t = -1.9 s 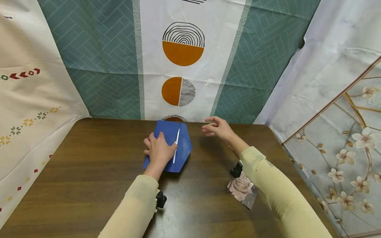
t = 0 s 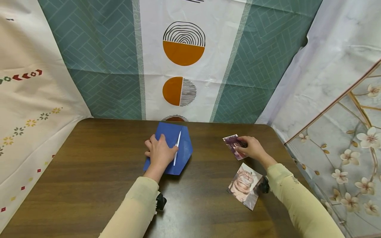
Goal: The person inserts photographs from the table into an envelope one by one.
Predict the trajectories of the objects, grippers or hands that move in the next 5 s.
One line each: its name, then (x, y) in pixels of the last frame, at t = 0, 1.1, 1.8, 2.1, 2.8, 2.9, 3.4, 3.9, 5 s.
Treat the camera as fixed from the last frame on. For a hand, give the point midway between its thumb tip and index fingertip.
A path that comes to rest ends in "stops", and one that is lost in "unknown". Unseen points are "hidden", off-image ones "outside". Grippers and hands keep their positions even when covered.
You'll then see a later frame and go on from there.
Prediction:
purple photo of a woman in a dress: (237, 147) (231, 150) (231, 150) (231, 150) (231, 150) (230, 150) (228, 150) (226, 149) (198, 151)
right hand: (236, 144) (234, 137) (231, 139) (230, 140) (230, 141) (230, 141) (231, 137) (232, 133) (204, 134)

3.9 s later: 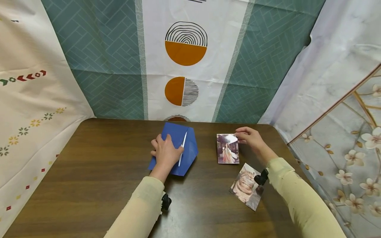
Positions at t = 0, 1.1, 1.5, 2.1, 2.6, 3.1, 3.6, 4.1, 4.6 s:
purple photo of a woman in a dress: (228, 149) (200, 151) (194, 149) (190, 148) (190, 148) (189, 148) (187, 147) (186, 143) hidden
right hand: (234, 133) (206, 134) (201, 133) (194, 132) (193, 133) (192, 132) (190, 132) stops

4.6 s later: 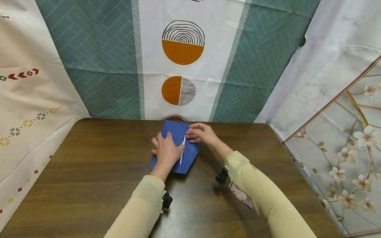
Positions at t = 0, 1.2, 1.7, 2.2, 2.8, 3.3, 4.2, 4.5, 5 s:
cat photo: (239, 194) (239, 194) (239, 194) (243, 183) (238, 177) (231, 173) stops
right hand: (187, 129) (223, 139) (239, 156) (238, 163) (225, 159) (217, 154) (239, 149) (238, 154) (235, 157)

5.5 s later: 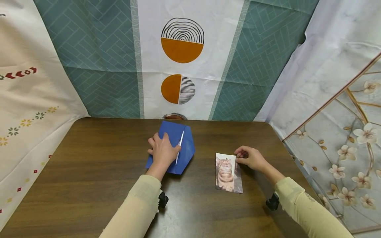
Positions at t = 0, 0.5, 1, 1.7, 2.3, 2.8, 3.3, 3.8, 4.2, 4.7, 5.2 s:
cat photo: (228, 173) (227, 169) (219, 160) (201, 157) (198, 154) (192, 150) (189, 152) (189, 151) (188, 151) (187, 157) hidden
right hand: (234, 157) (233, 150) (226, 141) (207, 139) (202, 136) (197, 134) (194, 135) (194, 135) (191, 134) stops

